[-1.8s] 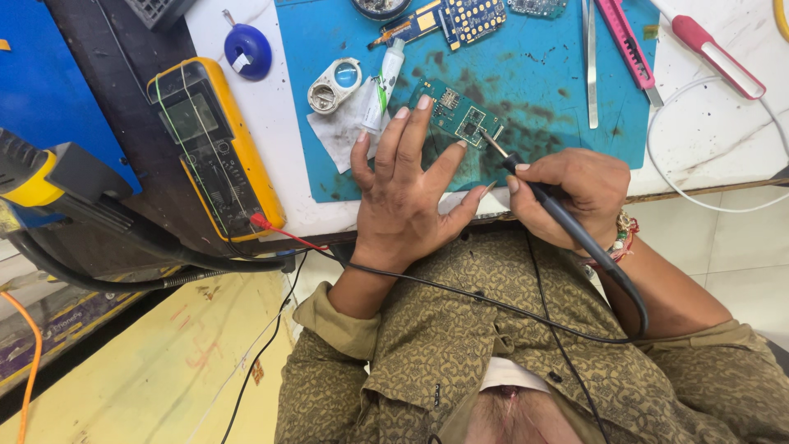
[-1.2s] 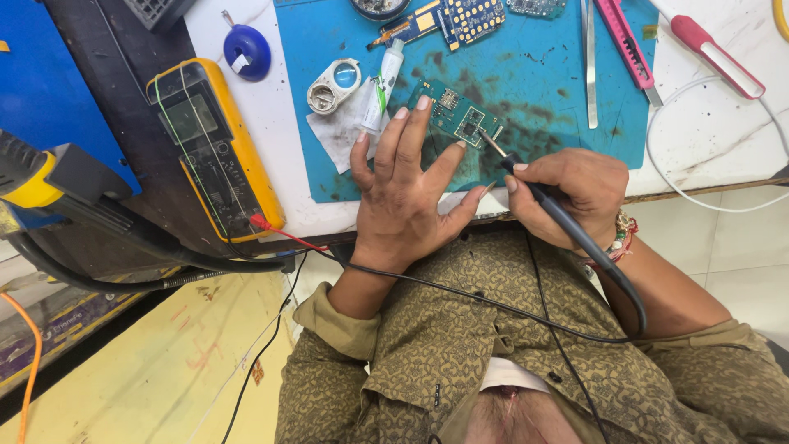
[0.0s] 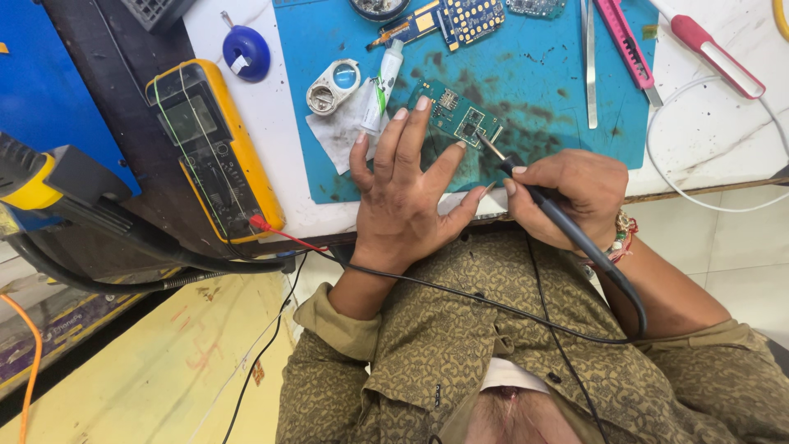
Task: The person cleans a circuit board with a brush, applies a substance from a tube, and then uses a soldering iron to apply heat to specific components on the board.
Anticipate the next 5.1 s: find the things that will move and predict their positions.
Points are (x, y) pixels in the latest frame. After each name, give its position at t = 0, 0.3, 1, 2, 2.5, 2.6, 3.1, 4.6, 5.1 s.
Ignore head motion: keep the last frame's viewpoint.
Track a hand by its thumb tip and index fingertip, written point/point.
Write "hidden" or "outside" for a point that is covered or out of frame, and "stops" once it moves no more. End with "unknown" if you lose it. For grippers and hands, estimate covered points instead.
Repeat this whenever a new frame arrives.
left hand: (481, 189)/(459, 149) (481, 189)/(458, 148) (480, 189)/(457, 148) (481, 189)/(458, 149) (481, 189)/(458, 148) (480, 189)/(457, 148) (482, 190)/(458, 148) (470, 192)/(447, 158) (463, 188)/(440, 151)

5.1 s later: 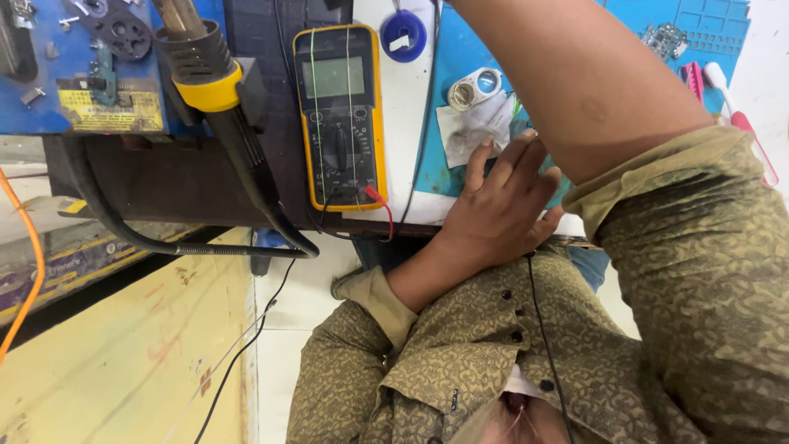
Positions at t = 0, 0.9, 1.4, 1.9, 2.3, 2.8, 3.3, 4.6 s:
white syringe tube with green label: (509, 111) (509, 111) (509, 111) (509, 111) (509, 111) (509, 111) (526, 131) (595, 169)
metal tweezers: (678, 123) (678, 123) (678, 123) (678, 123) (678, 123) (678, 123) (678, 123) (707, 175)
left hand: (557, 208)/(552, 171) (561, 202)/(547, 172) (563, 199)/(546, 163) (567, 204)/(559, 152) (587, 177)/(576, 139) (587, 199)/(580, 170) (556, 172)/(539, 131) (594, 189)/(592, 163)

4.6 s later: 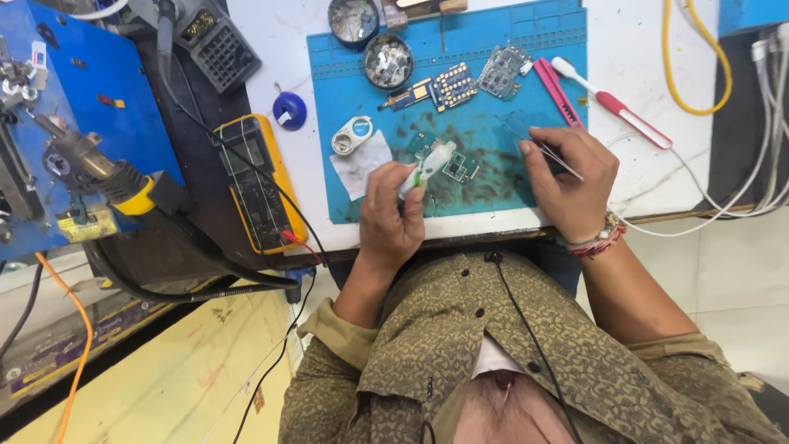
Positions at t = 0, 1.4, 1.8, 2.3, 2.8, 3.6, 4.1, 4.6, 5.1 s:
green circuit board: (454, 162) (454, 162) (444, 157) (445, 159) (445, 158) (444, 158) (444, 158) (438, 165) (429, 162)
white syringe tube with green label: (425, 169) (360, 142) (367, 159) stops
metal tweezers: (545, 150) (527, 161) (500, 183) (497, 188) (496, 192) (602, 90) (607, 76) (612, 62) (612, 62)
red and white toothbrush: (611, 104) (611, 104) (611, 104) (611, 104) (611, 104) (611, 104) (620, 67) (481, 176) (475, 171)
left hand: (417, 185)/(408, 166) (365, 163)/(350, 147) (448, 189)/(436, 165) (449, 185)/(440, 167) (450, 184)/(440, 167) (450, 188)/(436, 162) (448, 190)/(432, 161) (446, 193)/(435, 171) (449, 194)/(440, 175)
right hand: (527, 146)/(536, 134) (517, 164)/(516, 150) (494, 184)/(494, 171) (492, 190)/(486, 177) (491, 192)/(484, 179) (583, 120)/(593, 97) (613, 92)/(619, 79) (497, 210)/(477, 179) (498, 214)/(479, 177)

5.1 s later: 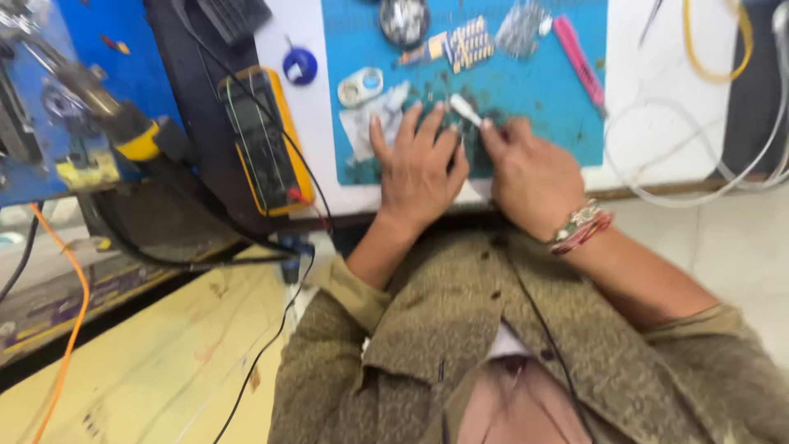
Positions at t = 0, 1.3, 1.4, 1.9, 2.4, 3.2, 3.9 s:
green circuit board: (446, 118) (471, 115) (475, 115) (474, 113) (474, 111) (472, 121) (475, 110)
red and white toothbrush: (493, 132) (548, 111) (554, 110) (524, 132) (514, 125) (513, 133) (512, 126)
left hand: (465, 153)/(457, 134) (472, 141)/(449, 110) (471, 144)/(451, 110) stops
right hand: (515, 175)/(498, 135) (527, 114)/(527, 97) (524, 111)/(513, 91) (500, 144)/(482, 113) (493, 146)/(477, 112) stops

